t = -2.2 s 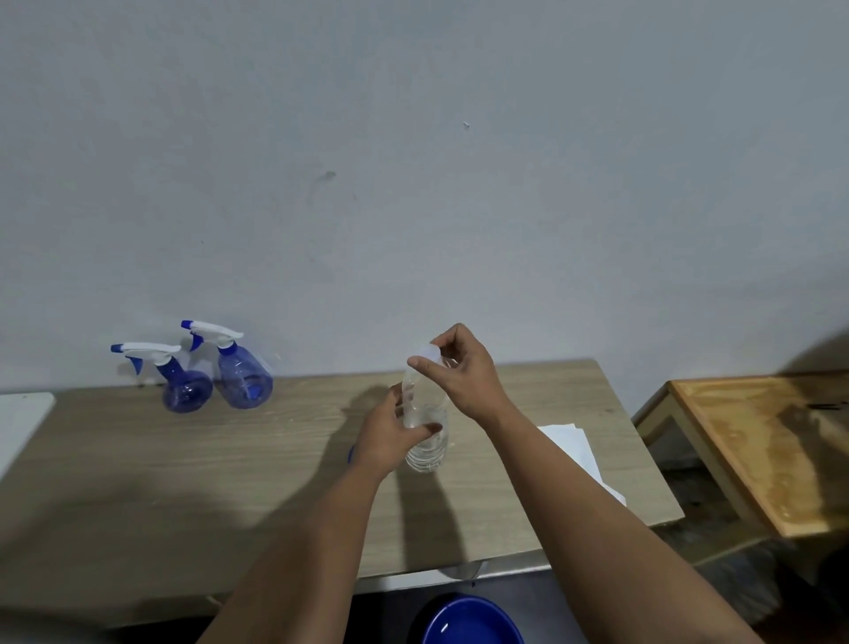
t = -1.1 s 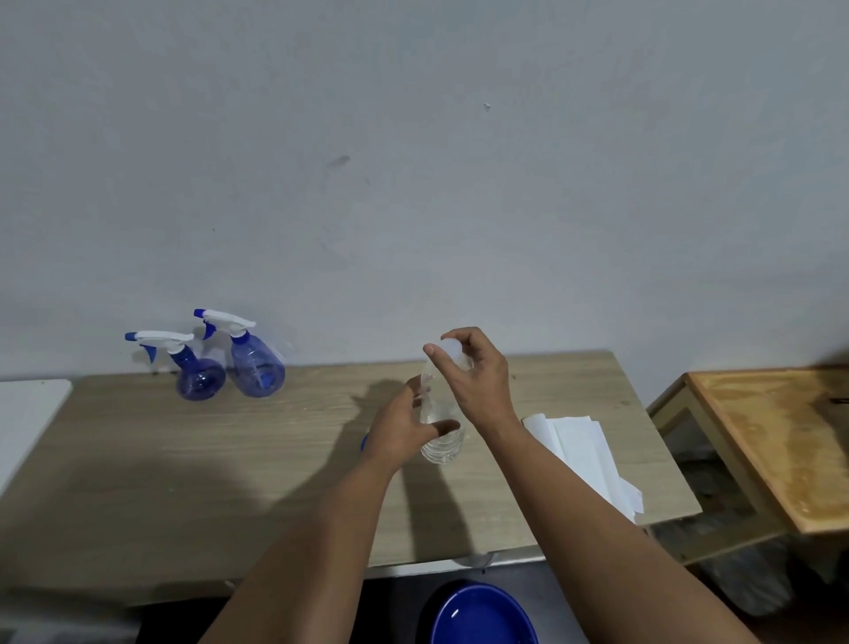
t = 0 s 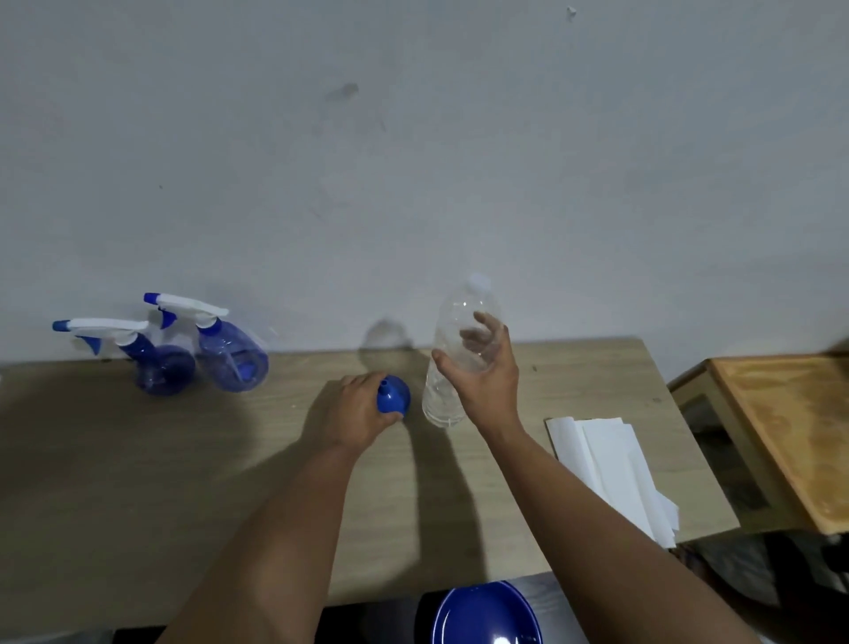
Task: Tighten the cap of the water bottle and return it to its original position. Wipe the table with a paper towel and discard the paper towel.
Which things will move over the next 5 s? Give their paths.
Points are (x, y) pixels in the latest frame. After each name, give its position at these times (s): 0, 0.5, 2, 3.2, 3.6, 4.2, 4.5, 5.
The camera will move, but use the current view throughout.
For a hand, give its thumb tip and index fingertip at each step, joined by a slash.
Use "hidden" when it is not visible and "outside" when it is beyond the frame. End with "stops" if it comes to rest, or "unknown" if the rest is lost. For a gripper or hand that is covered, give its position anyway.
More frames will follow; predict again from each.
clear plastic water bottle: (459, 352) (427, 311) (427, 320) stops
white bottle cap: (478, 284) (435, 250) (436, 256) stops
blue funnel: (391, 396) (388, 367) (380, 372) stops
white paper towel sheet: hidden hidden (630, 488) (632, 475) (620, 451) (576, 434) (468, 469) (223, 454)
left hand: (400, 416)/(385, 376) (397, 394)/(384, 351) (632, 516)/(609, 477) (611, 463)/(614, 470) (602, 435)/(605, 443) (558, 434)/(558, 426) (412, 461)/(441, 448) (140, 425)/(229, 410)
right hand: (431, 356)/(470, 317) (395, 323)/(445, 287) (677, 476)/(681, 463) (622, 505)/(617, 481) (634, 497)/(625, 478) (593, 446)/(587, 433) (479, 448)/(448, 408) (221, 426)/(201, 382)

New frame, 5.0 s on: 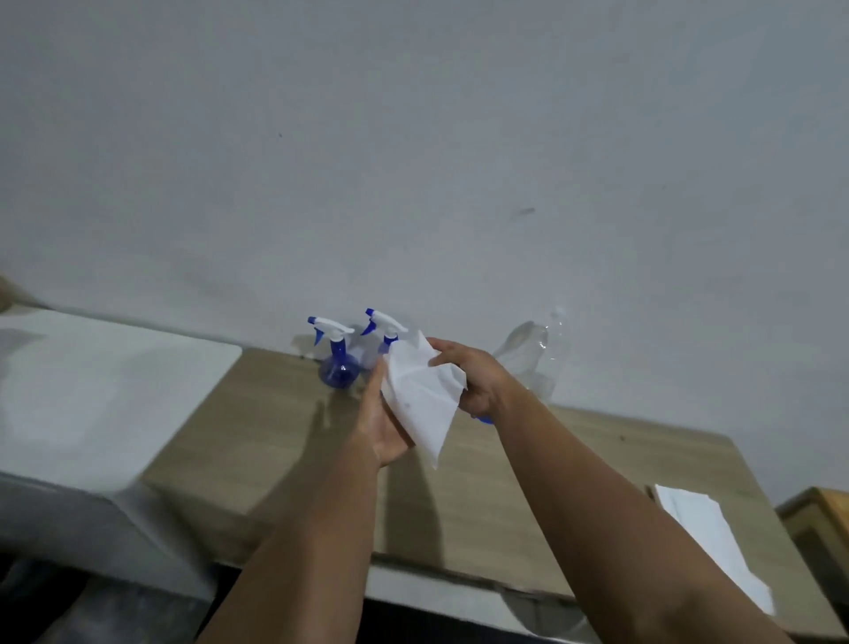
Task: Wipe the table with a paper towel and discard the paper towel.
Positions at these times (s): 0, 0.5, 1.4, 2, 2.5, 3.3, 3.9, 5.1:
white paper towel sheet: (423, 393) (304, 413) (267, 414) (267, 410) (279, 415) (344, 432) (448, 454) (491, 494)
left hand: (396, 357)/(429, 370) (273, 390)/(266, 383) (246, 384)/(253, 375) (258, 393)/(261, 376) (265, 413)/(266, 389) (330, 430)/(331, 404) (436, 458)/(429, 430) (477, 500)/(468, 463)
right hand: (432, 372)/(417, 351) (341, 419)/(343, 400) (288, 427)/(302, 411) (274, 409)/(298, 384) (285, 414)/(316, 395) (353, 432)/(380, 411) (458, 458)/(481, 436) (497, 498)/(531, 483)

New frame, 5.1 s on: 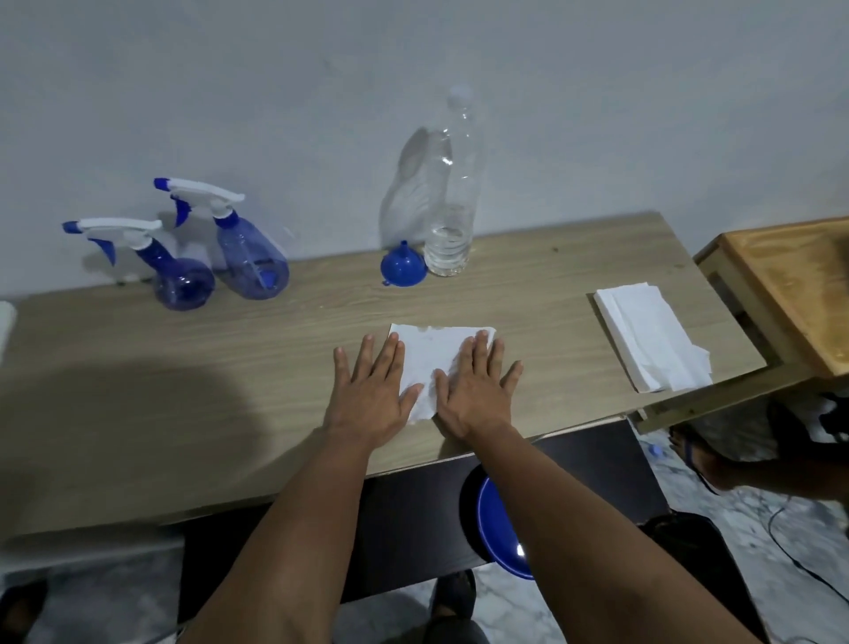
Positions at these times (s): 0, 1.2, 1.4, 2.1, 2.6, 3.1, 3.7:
white paper towel sheet: (431, 368) (65, 446) (71, 478) (309, 456) (489, 413) (533, 403) (685, 452)
left hand: (418, 383)/(396, 343) (34, 467)/(16, 429) (43, 507)/(24, 467) (287, 479)/(266, 435) (477, 430)/(444, 394) (520, 411)/(495, 375) (695, 443)/(703, 451)
right hand: (440, 371)/(472, 338) (82, 448)/(125, 398) (91, 480)/(134, 427) (330, 460)/(358, 414) (512, 416)/(527, 377) (557, 400)/(561, 369) (725, 449)/(695, 436)

